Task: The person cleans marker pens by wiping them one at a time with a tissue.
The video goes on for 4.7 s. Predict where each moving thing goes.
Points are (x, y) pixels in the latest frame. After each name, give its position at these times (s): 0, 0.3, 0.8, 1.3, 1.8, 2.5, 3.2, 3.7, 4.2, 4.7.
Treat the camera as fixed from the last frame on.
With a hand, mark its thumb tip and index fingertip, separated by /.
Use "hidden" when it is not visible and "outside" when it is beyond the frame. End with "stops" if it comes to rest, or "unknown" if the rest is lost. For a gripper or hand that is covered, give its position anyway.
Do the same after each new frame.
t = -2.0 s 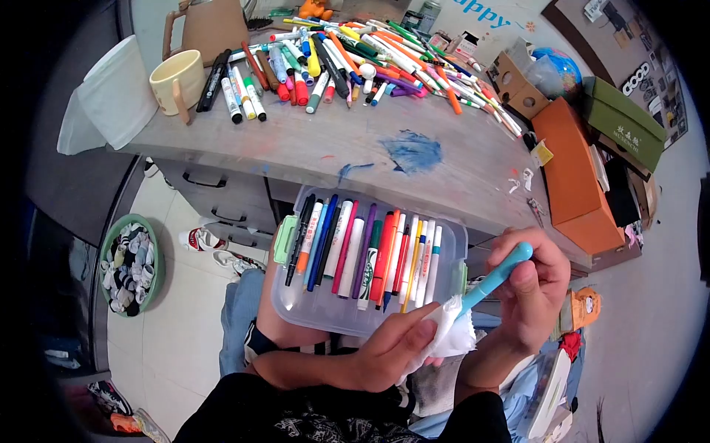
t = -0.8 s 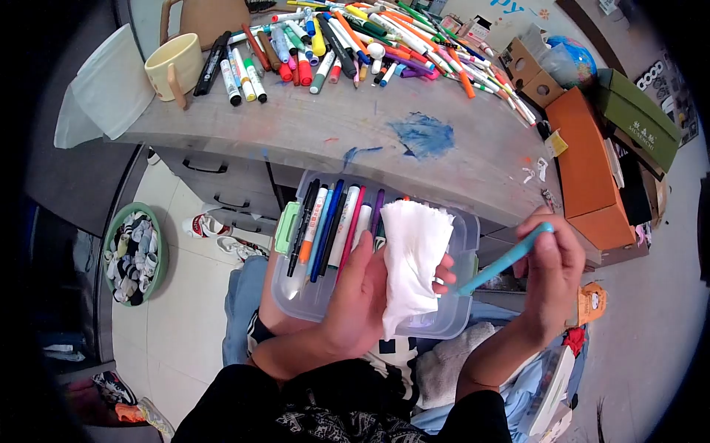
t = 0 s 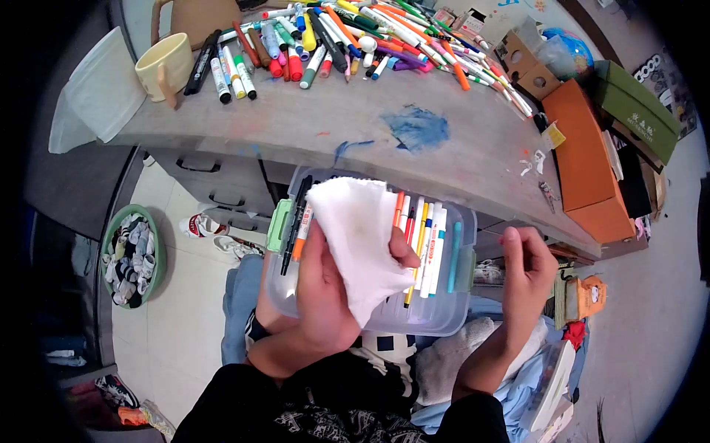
orange marker pen: (454, 66) (454, 66) (454, 66) (476, 67) (537, 114) (344, 257) (321, 247) (321, 271) (315, 273) (310, 273)
white tissue: (361, 244) (318, 251) (316, 325) (319, 403) (303, 256) (311, 241) (309, 249) (281, 241) (275, 239) (264, 238)
left hand: (309, 217)/(386, 209) (245, 237)/(335, 209) (165, 412)/(147, 427) (182, 428)/outside (296, 271)/(322, 207) (295, 252)/(332, 186) (263, 222)/(324, 200) (297, 221)/(302, 263) (294, 220)/(292, 262) (268, 211)/(282, 261)
right hand: (508, 228)/(507, 241) (524, 193)/(523, 209) (457, 79)/(473, 87) (485, 94)/(498, 95) (514, 170)/(498, 162) (386, 299)/(391, 278) (358, 304)/(367, 287) (343, 302)/(350, 296) (340, 307)/(353, 306) (336, 309)/(351, 306)

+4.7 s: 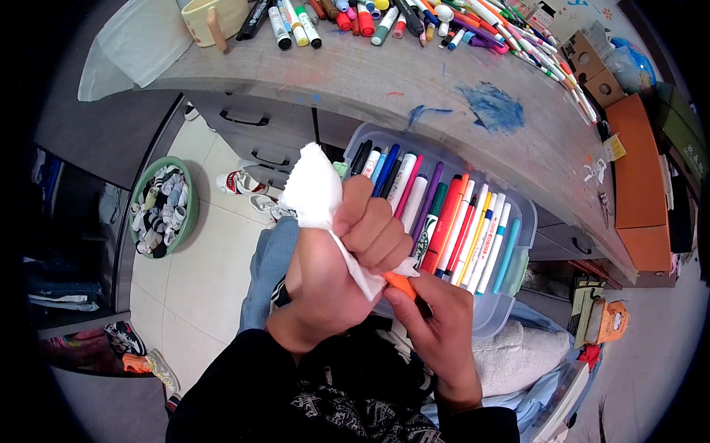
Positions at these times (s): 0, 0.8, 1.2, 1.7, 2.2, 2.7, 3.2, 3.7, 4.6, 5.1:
orange marker pen: (366, 248) (368, 260) (365, 260) (365, 261) (379, 272) (386, 283) (430, 284) (444, 289) (444, 304) (531, 258)
white tissue: (317, 199) (298, 191) (294, 188) (288, 185) (289, 185) (291, 184) (299, 193) (358, 210) (360, 214) (394, 203)
left hand: (325, 169)/(336, 230) (320, 171)/(315, 215) (313, 169)/(309, 212) (313, 173)/(302, 208) (312, 171)/(298, 206) (308, 168)/(298, 207) (311, 161)/(314, 215) (358, 173)/(377, 251) (346, 154)/(380, 209) (346, 154)/(425, 160)
right hand: (385, 293)/(401, 292) (383, 299)/(403, 302) (382, 303)/(404, 305) (384, 305)/(407, 311) (391, 311)/(417, 321) (397, 326)/(435, 334) (501, 306)/(475, 315) (522, 293)/(490, 303) (510, 349)/(486, 344) (544, 295)/(551, 285)

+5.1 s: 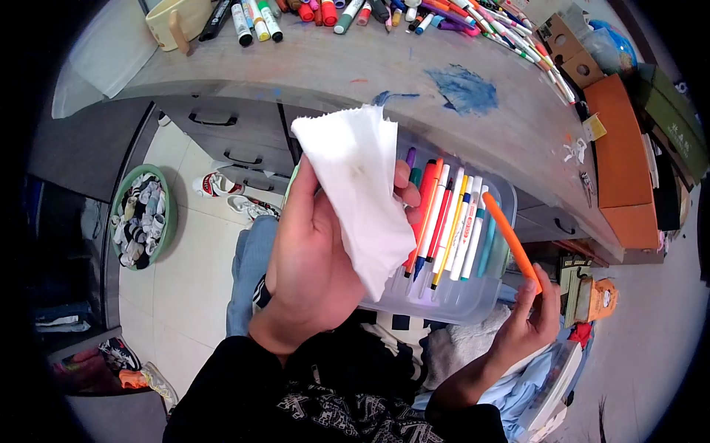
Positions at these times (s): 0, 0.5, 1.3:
orange marker pen: (513, 241) (480, 247) (480, 247)
white tissue: (361, 194) (344, 199) (190, 235)
left hand: (307, 147)/(391, 147) (311, 154)/(357, 151) (161, 218)/(176, 192)
right hand: (529, 279)/(535, 268) (506, 281)/(520, 261) (540, 286)/(541, 277)

